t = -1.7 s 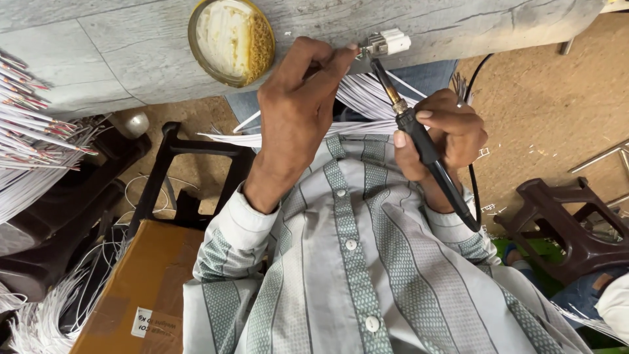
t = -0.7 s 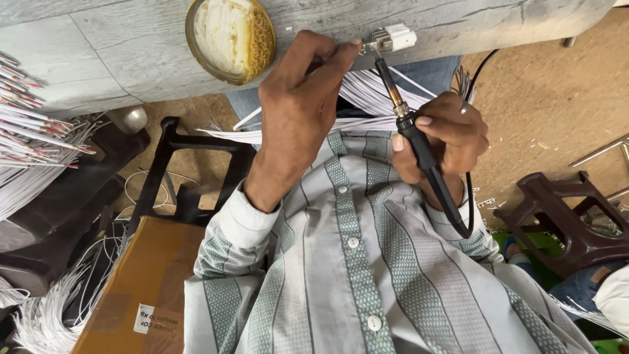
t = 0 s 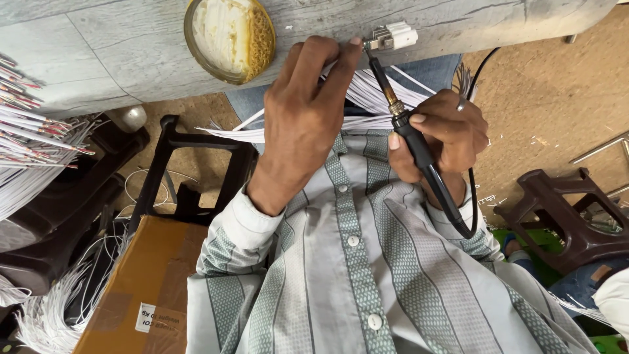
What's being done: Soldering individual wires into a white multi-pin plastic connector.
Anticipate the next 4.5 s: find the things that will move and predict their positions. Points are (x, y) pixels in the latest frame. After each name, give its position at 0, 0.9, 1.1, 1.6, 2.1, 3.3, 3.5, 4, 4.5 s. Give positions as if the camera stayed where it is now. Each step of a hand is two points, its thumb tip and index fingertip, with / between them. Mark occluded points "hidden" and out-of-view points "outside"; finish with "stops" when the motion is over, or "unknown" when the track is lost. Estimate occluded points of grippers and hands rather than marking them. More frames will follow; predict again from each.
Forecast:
left hand: (345, 68)/(357, 38) (342, 69)/(354, 39) (348, 70)/(356, 39) (344, 72)/(355, 39) (351, 66)/(349, 53) stops

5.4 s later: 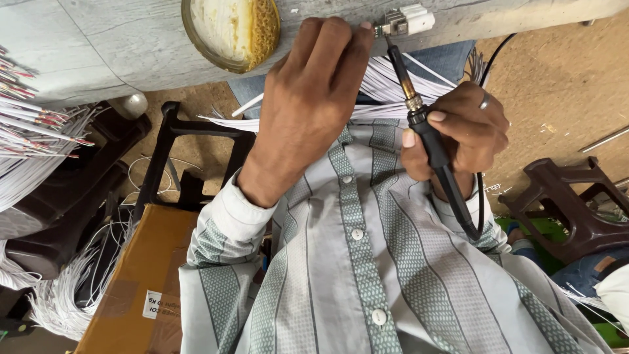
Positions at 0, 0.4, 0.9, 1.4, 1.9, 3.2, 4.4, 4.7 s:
black soldering iron: (430, 138) (493, 92) (494, 108) (493, 109) (493, 111) (430, 134) (439, 136) (434, 133)
thin white cable: (248, 104) (250, 101) (251, 104) (251, 106) (252, 111) (249, 108) (252, 92) (252, 95)
left hand: (348, 57)/(355, 33) (351, 57)/(366, 23) (351, 61)/(368, 22) (351, 62)/(368, 23) (350, 59)/(369, 23) (349, 57)/(364, 27) (369, 38)/(369, 30) (371, 37)/(370, 29)
right hand: (412, 123)/(441, 115) (480, 117)/(494, 74) (474, 103)/(491, 73) (469, 101)/(489, 71) (470, 107)/(488, 79) (410, 123)/(439, 108) (416, 127)/(456, 110) (413, 127)/(446, 109)

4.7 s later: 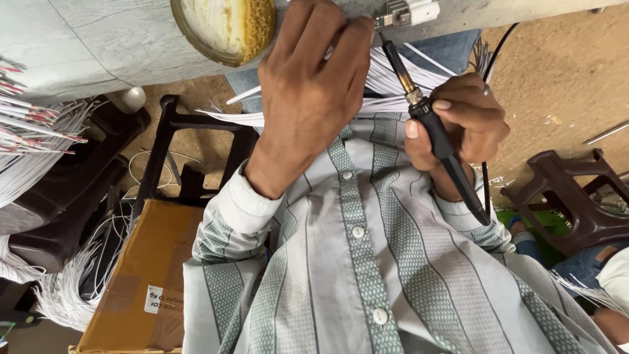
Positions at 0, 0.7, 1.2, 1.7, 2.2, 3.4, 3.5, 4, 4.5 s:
black soldering iron: (433, 130) (419, 127) (410, 125) (535, 67) (557, 59) (421, 129) stops
thin white cable: (244, 94) (245, 92) (245, 93) (244, 89) (242, 88) (233, 83) stops
left hand: (366, 31)/(365, 23) (358, 42)/(367, 27) (362, 39)/(366, 29) (366, 32)/(366, 24) (354, 47)/(363, 23) (354, 42)/(366, 26) (354, 41)/(365, 21) (351, 42)/(366, 22) (351, 46)/(364, 25)
right hand: (412, 125)/(447, 105) (398, 123)/(432, 113) (389, 118)/(413, 113) (528, 68)/(530, 43) (540, 23)/(541, 14) (401, 122)/(436, 115) stops

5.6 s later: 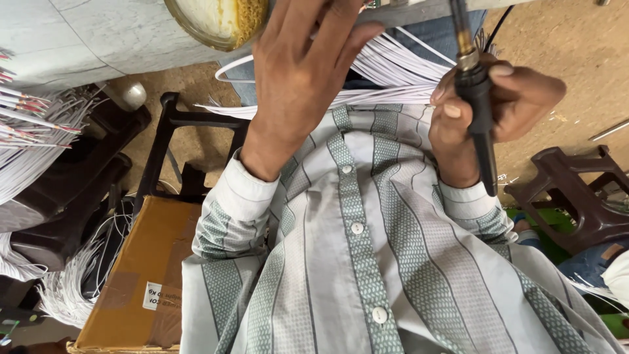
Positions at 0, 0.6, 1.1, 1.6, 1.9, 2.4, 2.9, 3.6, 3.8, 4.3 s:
black soldering iron: (474, 88) (491, 116) (529, 194) (532, 203) (530, 186) (516, 193) (508, 199) (517, 178) (512, 177) outside
thin white cable: (233, 65) (260, 140) (255, 178) (253, 185) (257, 185) (254, 184) (252, 175) (251, 178) (249, 178) hidden
small metal USB plug with green board: (374, 3) (412, 117) (424, 229) (433, 233) (443, 220) (441, 235) (444, 235) (445, 226) (441, 225) hidden
left hand: (377, 27)/outside (376, 126)/(389, 114) (411, 247)/(413, 225) (417, 244)/(426, 239) (428, 233)/(442, 234) (429, 246)/(441, 241) (418, 240)/(440, 243) (428, 234)/(440, 234) (427, 232)/(438, 231) (410, 89)/(425, 78)
right hand: (457, 109)/(501, 79) (449, 127)/(479, 98) (449, 211)/(545, 202) (447, 215)/(543, 215) (453, 198)/(539, 186) (453, 215)/(527, 193) (447, 215)/(504, 205) (465, 209)/(530, 165) (464, 208)/(525, 168) outside

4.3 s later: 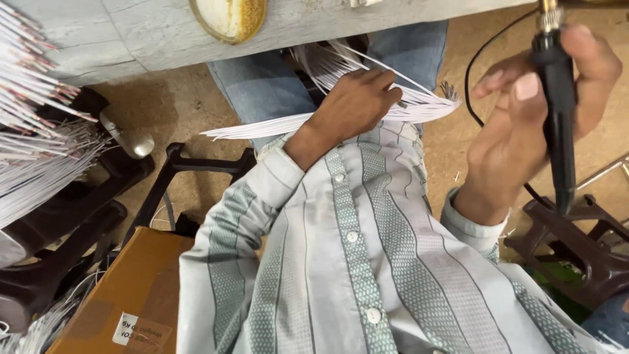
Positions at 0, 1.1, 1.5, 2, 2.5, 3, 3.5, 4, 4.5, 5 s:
thin white cable: hidden (281, 130) (274, 129) (250, 136) (241, 146) (237, 154) (240, 148) (240, 146) (237, 143) (248, 143)
small metal USB plug with green board: hidden (386, 136) (363, 139) (360, 139) (354, 168) (367, 200) (367, 198) (370, 196) (368, 198) (368, 186)
small blade with yellow taped handle: hidden outside outside outside (542, 126) (478, 246) (467, 245) (466, 243) (467, 230) (486, 220)
left hand: (381, 102)/(391, 92) (393, 152)/(402, 113) (371, 157)/(370, 115) (363, 161)/(367, 114) (350, 187)/(367, 150) (369, 215)/(369, 174) (365, 208)/(369, 178) (369, 205)/(370, 177) (367, 195)/(372, 177) (364, 204)/(374, 161)
right hand: (524, 82)/(559, 50) outside outside outside (489, 91)/(501, 83) (411, 225)/(452, 205) (407, 235)/(438, 214) (403, 225)/(436, 206) (396, 192)/(426, 185) (420, 204)/(452, 186)

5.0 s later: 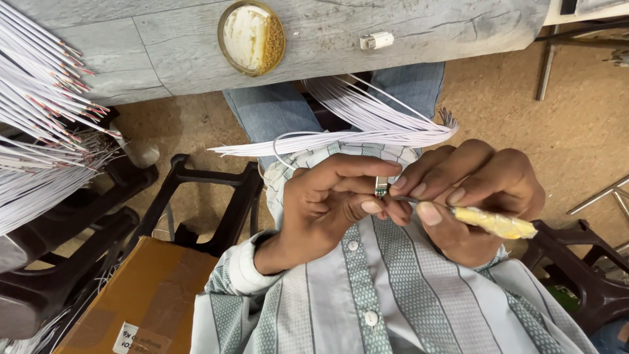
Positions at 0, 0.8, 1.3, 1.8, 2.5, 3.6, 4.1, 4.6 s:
thin white cable: (276, 143) (274, 139) (272, 139) (282, 130) hidden (203, 200) (323, 154) (327, 150)
small metal USB plug with green board: (381, 188) (381, 191) (377, 188) (397, 176) hidden hidden hidden hidden
small blade with yellow taped handle: (486, 221) (469, 228) (460, 222) (544, 156) (539, 32) hidden (550, 29) (550, 29)
red-handled wire cutters: hidden hidden hidden hidden hidden hidden (390, 150) (377, 138)
left hand: (377, 204)/(387, 166) (378, 201)/(383, 175) (379, 193)/(382, 172) (386, 183)/(402, 157) (285, 94)/(279, 81) (140, 195)/(126, 185) (338, 152)/(339, 138) (338, 152)/(333, 140)
right hand: (428, 205)/(458, 188) (411, 203)/(445, 189) (403, 194)/(433, 183) (484, 157)/(545, 116) (534, 27)/(547, 21) unknown

